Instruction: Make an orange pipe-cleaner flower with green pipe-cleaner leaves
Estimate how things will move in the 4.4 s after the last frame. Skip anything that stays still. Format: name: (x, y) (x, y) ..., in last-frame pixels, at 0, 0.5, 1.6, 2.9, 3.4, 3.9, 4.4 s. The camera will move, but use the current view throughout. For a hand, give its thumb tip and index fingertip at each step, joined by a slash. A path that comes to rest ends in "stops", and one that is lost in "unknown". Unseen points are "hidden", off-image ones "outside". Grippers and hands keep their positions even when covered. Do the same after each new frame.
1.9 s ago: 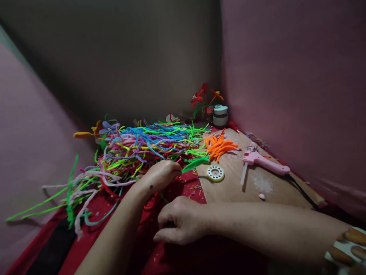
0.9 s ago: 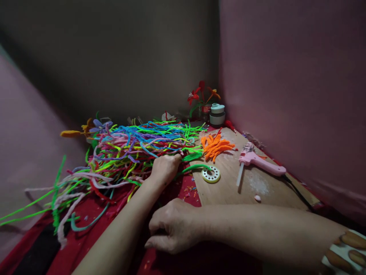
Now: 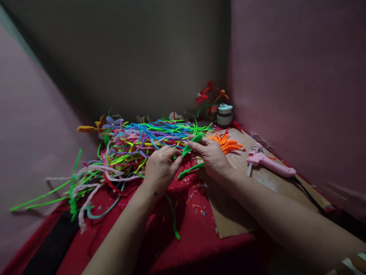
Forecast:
green pipe-cleaner leaf: (193, 143) (190, 146) (191, 153) (194, 152) (194, 154) (196, 154) (189, 159)
left hand: (182, 157)/(182, 158) (187, 160)/(186, 164) (185, 161)/(182, 168) (187, 160)/(186, 166) (187, 164)/(186, 170) stops
right hand: (189, 141)/(190, 139) (184, 151)/(184, 149) (194, 139)/(194, 146) (200, 141)/(197, 141) (198, 143)/(196, 142) (213, 128)/(208, 130) (191, 161)/(190, 163)

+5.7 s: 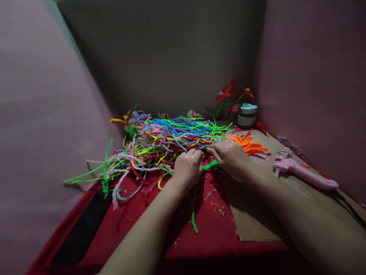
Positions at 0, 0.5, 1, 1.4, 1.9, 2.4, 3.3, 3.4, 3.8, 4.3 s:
green pipe-cleaner leaf: (211, 165) (203, 166) stops
pair of long green pipe cleaners: hidden hidden hidden hidden hidden (152, 135) (82, 108) (55, 97) (165, 144) (184, 149)
heap of multicolored pipe cleaners: (173, 137) (164, 136) (159, 131) (162, 128) (163, 126) (161, 127) (161, 132) stops
left hand: (201, 156)/(202, 158) (156, 139)/(163, 137) (147, 138)/(155, 135) (156, 149)/(160, 148) (151, 131)/(154, 133) (150, 130)/(153, 132) unknown
right hand: (209, 150)/(211, 153) (175, 154)/(164, 150) (178, 130)/(167, 126) (183, 127)/(172, 123) (183, 128)/(173, 123) (182, 129)/(172, 124) (179, 144)/(167, 139) (179, 147)/(166, 143) (186, 137)/(182, 140) (183, 149)/(186, 152)

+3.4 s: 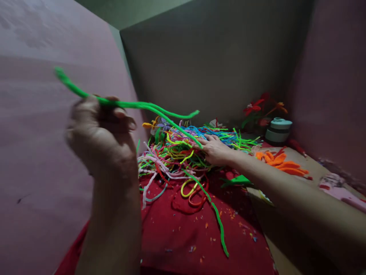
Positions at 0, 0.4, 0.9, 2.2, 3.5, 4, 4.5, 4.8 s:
pair of long green pipe cleaners: (129, 105) (201, 152) (219, 160) (223, 159) (228, 165) (223, 165) (220, 156) (217, 152)
left hand: (97, 103)/(115, 108) (186, 133)/(184, 133) (219, 151)/(216, 152) (224, 159)/(224, 157) (223, 162)/(230, 160) (233, 168)/(234, 161) (223, 153)/(218, 167) (223, 155)/(218, 166)
right hand: (205, 155)/(192, 149) (225, 147)/(219, 150) (219, 159)/(220, 163) (224, 161)/(219, 156) (228, 160)/(226, 157) (224, 155)/(229, 156) (232, 147)/(234, 152) (213, 171)/(218, 143)

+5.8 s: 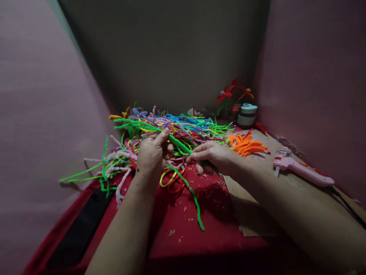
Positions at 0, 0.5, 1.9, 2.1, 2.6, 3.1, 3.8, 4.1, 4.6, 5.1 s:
pair of long green pipe cleaners: (178, 144) (176, 149) (189, 149) (190, 148) (190, 148) (194, 145) (194, 147) (194, 148) (195, 145) (194, 144)
left hand: (172, 129)/(168, 138) (161, 129)/(161, 133) (191, 140)/(184, 147) (193, 142)/(189, 142) (190, 141)/(185, 150) (195, 141)/(188, 145) (192, 146)/(194, 145) (193, 149)/(189, 155) (181, 139)/(181, 143) (193, 145)/(195, 147)
right hand: (191, 157)/(188, 164) (188, 168)/(185, 173) (191, 152)/(193, 157) (192, 151)/(195, 156) (192, 150)/(193, 158) (196, 147)/(199, 153) (197, 148)/(200, 152) (200, 150)/(199, 158) (200, 146)/(197, 154) (197, 147)/(201, 152)

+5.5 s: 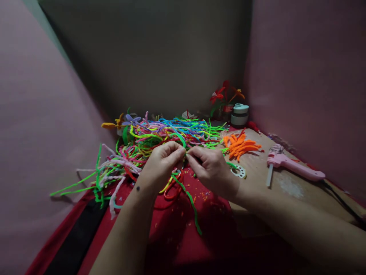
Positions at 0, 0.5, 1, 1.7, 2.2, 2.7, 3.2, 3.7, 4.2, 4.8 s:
pair of long green pipe cleaners: (185, 149) (184, 152) (180, 152) (183, 155) (182, 165) (185, 168) (189, 168) (189, 165) (192, 167) (196, 169)
left hand: (188, 150)/(184, 158) (181, 150)/(179, 154) (176, 150)/(170, 160) (183, 155)/(175, 164) (177, 157)/(171, 165) (182, 163)/(179, 167) (181, 157)/(179, 162) (182, 155)/(181, 158) (184, 153)/(181, 155) (187, 149)/(190, 150)
right hand: (189, 157)/(190, 166) (188, 154)/(187, 164) (194, 160)/(193, 168) (187, 161)/(191, 170) (189, 152)/(185, 154) (188, 160)/(189, 164) (182, 161)/(186, 172) (182, 159)/(184, 168) (183, 159)/(184, 169) (183, 161)/(187, 168)

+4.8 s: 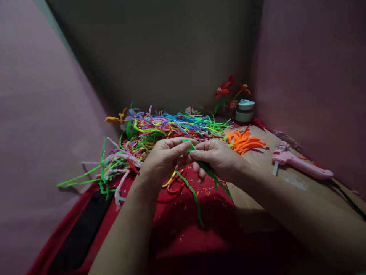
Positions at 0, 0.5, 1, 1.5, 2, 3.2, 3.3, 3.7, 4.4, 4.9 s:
pair of long green pipe cleaners: (200, 163) (195, 162) (189, 164) (188, 155) (186, 151) (187, 157) (185, 157) (186, 158) (185, 153) (186, 152)
left hand: (192, 143)/(194, 145) (188, 140)/(187, 142) (180, 141)/(172, 147) (192, 144)/(190, 152) (190, 144)/(181, 154) (191, 149)/(183, 157) (190, 148)/(182, 156) (191, 149)/(184, 156) (189, 144)/(183, 152) (191, 145)/(181, 152)
right hand: (188, 155)/(191, 162) (187, 161)/(186, 167) (187, 167)/(185, 173) (188, 160)/(186, 165) (189, 159)/(188, 165) (191, 172)/(189, 169) (190, 170)/(191, 169) (189, 173)/(186, 167) (191, 166)/(190, 169) (193, 163)/(191, 167)

